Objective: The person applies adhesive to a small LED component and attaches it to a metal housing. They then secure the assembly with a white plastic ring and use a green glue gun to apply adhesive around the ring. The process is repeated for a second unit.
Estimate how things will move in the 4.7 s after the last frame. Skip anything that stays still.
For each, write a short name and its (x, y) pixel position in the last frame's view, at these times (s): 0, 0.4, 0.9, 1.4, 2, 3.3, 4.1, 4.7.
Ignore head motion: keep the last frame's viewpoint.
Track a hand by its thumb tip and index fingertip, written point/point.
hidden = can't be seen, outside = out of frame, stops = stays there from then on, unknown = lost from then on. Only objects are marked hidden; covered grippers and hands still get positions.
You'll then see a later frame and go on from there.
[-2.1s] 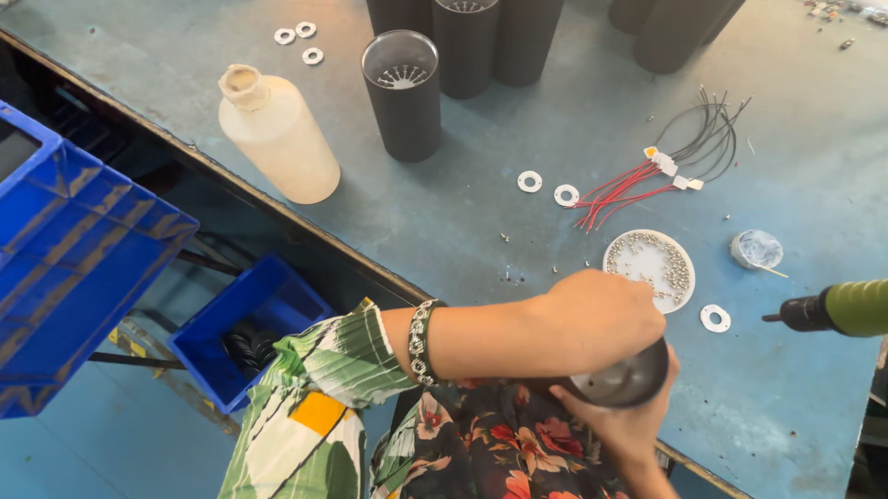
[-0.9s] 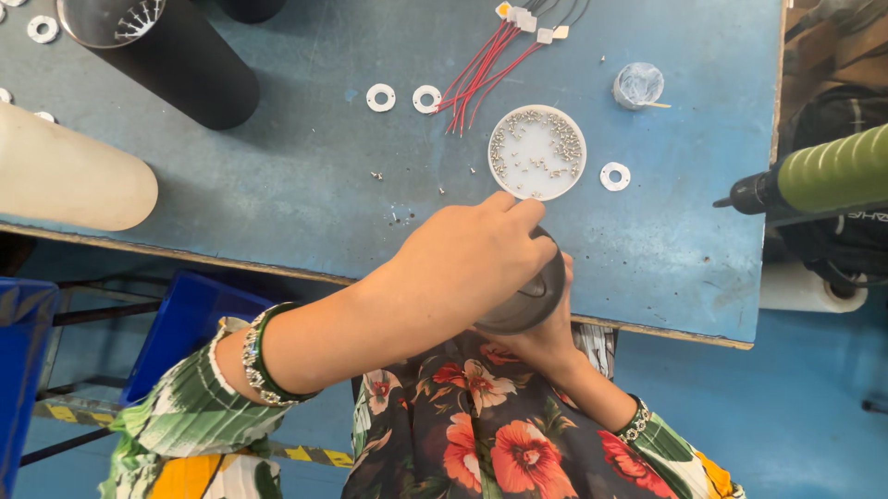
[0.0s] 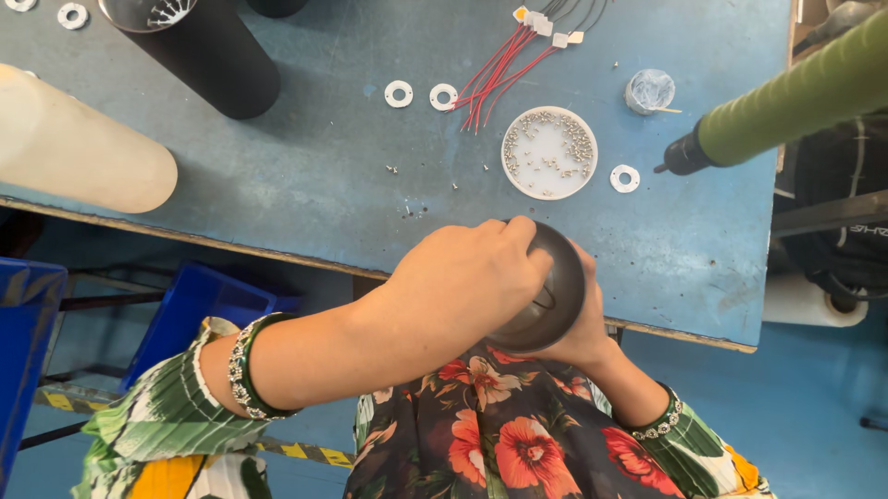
black cylindrical metal housing: (536, 291) (527, 293) (519, 301) (509, 301) (525, 318) (518, 311) (510, 313) (503, 310)
left hand: (499, 295)/(513, 270) (500, 315)/(547, 301) (482, 322)/(501, 306) (450, 354)/(475, 328) (485, 347)/(496, 327) (479, 336)/(490, 315) (495, 335)/(509, 305) (481, 347)/(491, 322)
right hand: (491, 337)/(540, 241) (498, 350)/(549, 248) (497, 363)/(544, 256) (497, 363)/(542, 251) (507, 362)/(527, 266) (500, 359)/(546, 258) (490, 356)/(538, 259) (494, 368)/(533, 259)

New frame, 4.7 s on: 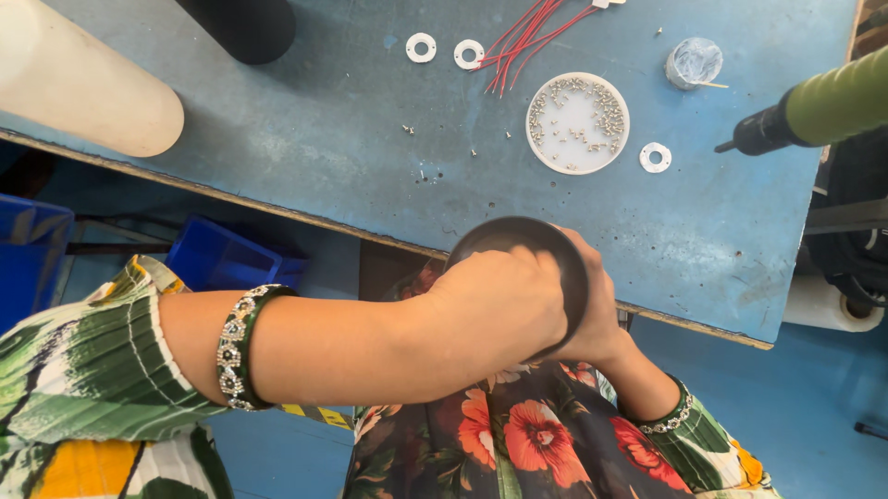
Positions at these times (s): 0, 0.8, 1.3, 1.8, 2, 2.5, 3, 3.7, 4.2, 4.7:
black cylindrical metal housing: (520, 288) (522, 295) (540, 301) (534, 298) (529, 295) (526, 294) (530, 293) (507, 276) (527, 252) (530, 256)
left hand: (495, 325)/(507, 300) (503, 339)/(510, 319) (495, 316)/(510, 289) (503, 314)/(518, 291) (501, 317)/(513, 294) (496, 318)/(509, 296) (496, 312)/(508, 289) (507, 311)/(511, 295) (481, 27)/(473, 30) (460, 88)/(469, 44)
right hand: (505, 346)/(558, 236) (500, 343)/(560, 236) (515, 330)/(574, 237) (506, 338)/(566, 233) (503, 335)/(561, 231) (500, 334)/(560, 231) (504, 330)/(561, 230) (493, 335)/(553, 224) (502, 309)/(561, 213) (517, 296)/(581, 230)

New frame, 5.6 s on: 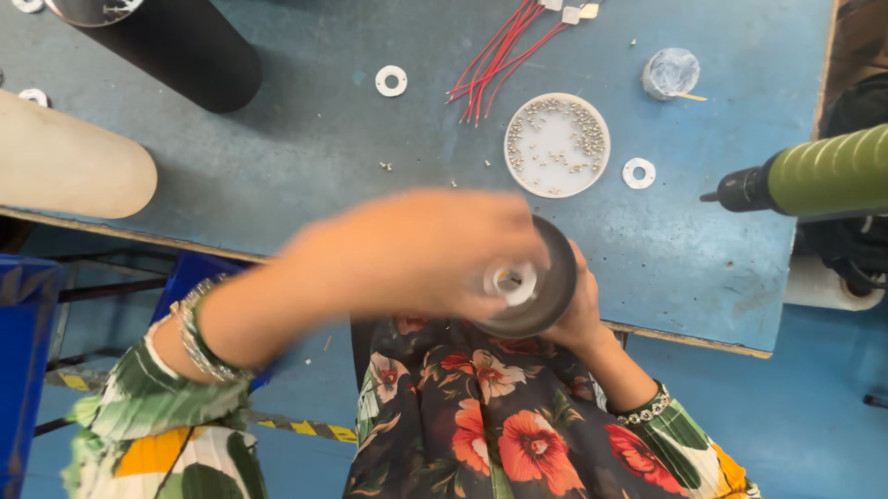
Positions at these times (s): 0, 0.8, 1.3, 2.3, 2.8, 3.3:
left hand: (485, 281)/(511, 247) (508, 283)/(519, 272) (501, 284)/(516, 269) (503, 293)/(508, 285) (496, 282)/(504, 268) (492, 283)/(509, 265)

